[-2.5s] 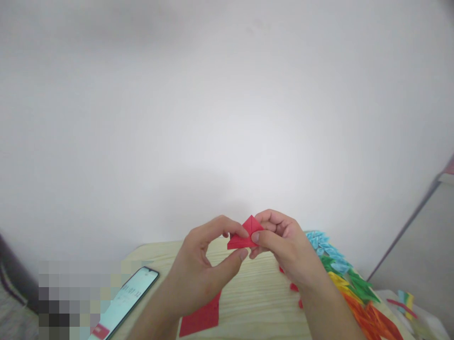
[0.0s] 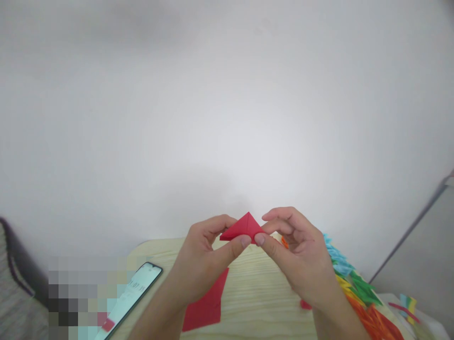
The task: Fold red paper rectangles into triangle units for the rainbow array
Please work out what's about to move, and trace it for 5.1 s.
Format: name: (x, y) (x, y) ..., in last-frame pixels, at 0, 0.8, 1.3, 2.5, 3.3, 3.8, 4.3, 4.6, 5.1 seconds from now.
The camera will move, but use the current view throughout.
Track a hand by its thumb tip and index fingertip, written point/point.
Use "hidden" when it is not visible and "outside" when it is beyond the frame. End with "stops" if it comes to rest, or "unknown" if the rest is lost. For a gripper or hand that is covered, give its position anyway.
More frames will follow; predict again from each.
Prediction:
folded red paper: (246, 228) (245, 227) (247, 222) (259, 225) (253, 218) (252, 217) (256, 221) (252, 223) (260, 220)
left hand: (248, 238)/(246, 240) (244, 237)/(244, 243) (238, 230)/(236, 237) (241, 229)/(238, 242) (238, 224)/(234, 239) (237, 224)/(237, 237) (245, 230)/(245, 233) (246, 231)/(246, 236) (241, 230)/(242, 238)
right hand: (260, 233)/(265, 218) (259, 235)/(256, 242) (259, 232)/(262, 240) (257, 232)/(259, 242) (264, 223)/(265, 235) (268, 219)/(267, 225) (256, 229)/(257, 234) (254, 232)/(253, 238) (258, 229)/(260, 236)

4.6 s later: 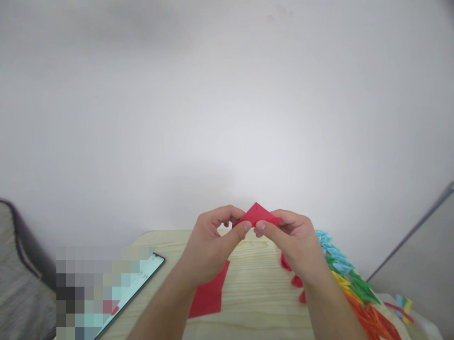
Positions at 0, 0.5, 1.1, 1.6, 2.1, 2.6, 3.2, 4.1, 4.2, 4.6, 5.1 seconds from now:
folded red paper: (257, 215) (265, 213) (261, 212) (251, 226) (251, 215) (251, 218) (251, 215) stops
left hand: (251, 223)/(251, 228) (246, 222)/(246, 230) (242, 217)/(244, 212) (251, 229)/(252, 226) (249, 225)/(243, 220) (253, 233)/(248, 226) (253, 225)/(244, 227) (250, 224)/(239, 225) (250, 225)/(238, 225) (251, 221)/(242, 203) (249, 222)/(244, 209)
right hand: (259, 224)/(258, 230) (263, 222)/(265, 228) (263, 220)/(262, 221) (257, 228)/(253, 229) (264, 226)/(264, 212) (265, 230)/(264, 226) (266, 223)/(269, 226) (266, 225)/(273, 228) (266, 225)/(273, 228) (268, 223)/(276, 219) (268, 224)/(279, 218)

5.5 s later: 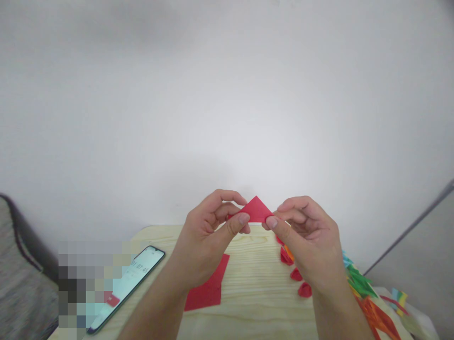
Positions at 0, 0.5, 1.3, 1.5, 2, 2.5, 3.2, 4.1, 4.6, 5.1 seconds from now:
folded red paper: (256, 211) (264, 214) (264, 213) (265, 212) (263, 212) (260, 211) (259, 210) (253, 220) (254, 220) (257, 219)
left hand: (248, 216)/(244, 205) (255, 219)/(252, 210) (256, 220)/(250, 237) (256, 219)/(250, 236) (255, 217)/(249, 234) (253, 215)/(247, 230) (253, 216)/(249, 230) (248, 212)/(250, 206) (250, 212)/(251, 209) (257, 219)/(252, 210)
right hand: (270, 219)/(281, 212) (267, 221)/(273, 206) (267, 219)/(275, 209) (265, 219)/(274, 203) (263, 221)/(271, 199) (269, 217)/(267, 230) (270, 215)/(268, 219) (259, 225)/(260, 229) (257, 231)/(257, 226) (258, 230)/(258, 227)

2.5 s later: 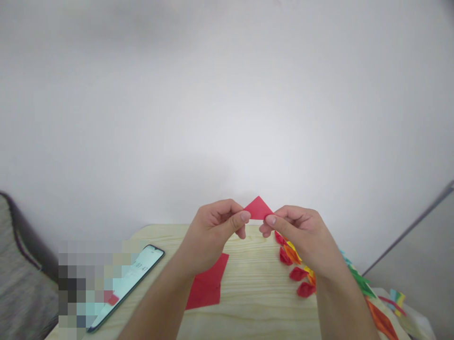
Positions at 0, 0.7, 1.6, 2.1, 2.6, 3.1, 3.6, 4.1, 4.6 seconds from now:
folded red paper: (259, 210) (258, 209) (252, 219) (253, 219) (256, 218) stops
left hand: (252, 214)/(246, 229) (252, 215)/(249, 229) (248, 211)/(249, 205) (250, 211)/(250, 208) (256, 218)/(251, 209) (256, 217)/(253, 212) (255, 219)/(254, 213) (256, 219)/(253, 214) (255, 218)/(252, 210)
right hand: (268, 216)/(266, 229) (269, 214)/(267, 219) (258, 224)/(259, 228) (256, 230)/(256, 225) (257, 229)/(257, 226) (257, 229)/(255, 224) (258, 227)/(256, 228) (259, 227)/(256, 228) (262, 222)/(261, 226)

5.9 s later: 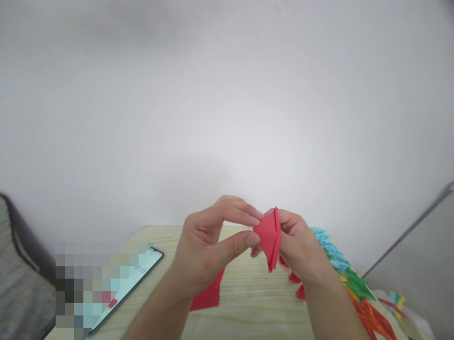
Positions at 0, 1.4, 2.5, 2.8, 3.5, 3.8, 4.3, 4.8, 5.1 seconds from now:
folded red paper: (269, 236) (254, 227) (261, 219) (262, 223) (265, 226) (264, 227) (262, 232) (255, 221) (257, 218)
left hand: (258, 237)/(261, 227) (246, 218)/(245, 215) (254, 224)/(257, 224) (254, 225)/(255, 228) (255, 226)/(258, 229) (254, 229)/(258, 231) (253, 226)/(253, 235) (247, 214)/(246, 225) (250, 212)/(249, 223)
right hand: (257, 232)/(255, 232) (260, 224)/(251, 220) (260, 222)/(259, 219) (261, 222)/(259, 226) (263, 222)/(262, 223) (263, 222)/(264, 224) (267, 220)/(263, 225) (256, 226)/(254, 239) (258, 223)/(255, 236)

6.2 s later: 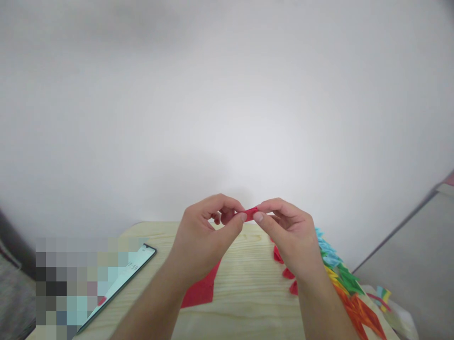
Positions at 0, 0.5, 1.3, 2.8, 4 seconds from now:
folded red paper: (250, 214) (251, 218) (254, 217) (258, 242) outside
left hand: (242, 214)/(243, 217) (245, 218)/(246, 220) (249, 216)/(248, 224) (251, 241)/(252, 229) outside
right hand: (256, 215)/(256, 212) (254, 217)/(254, 218) (249, 222)/(248, 224) (271, 248)/(265, 235) outside

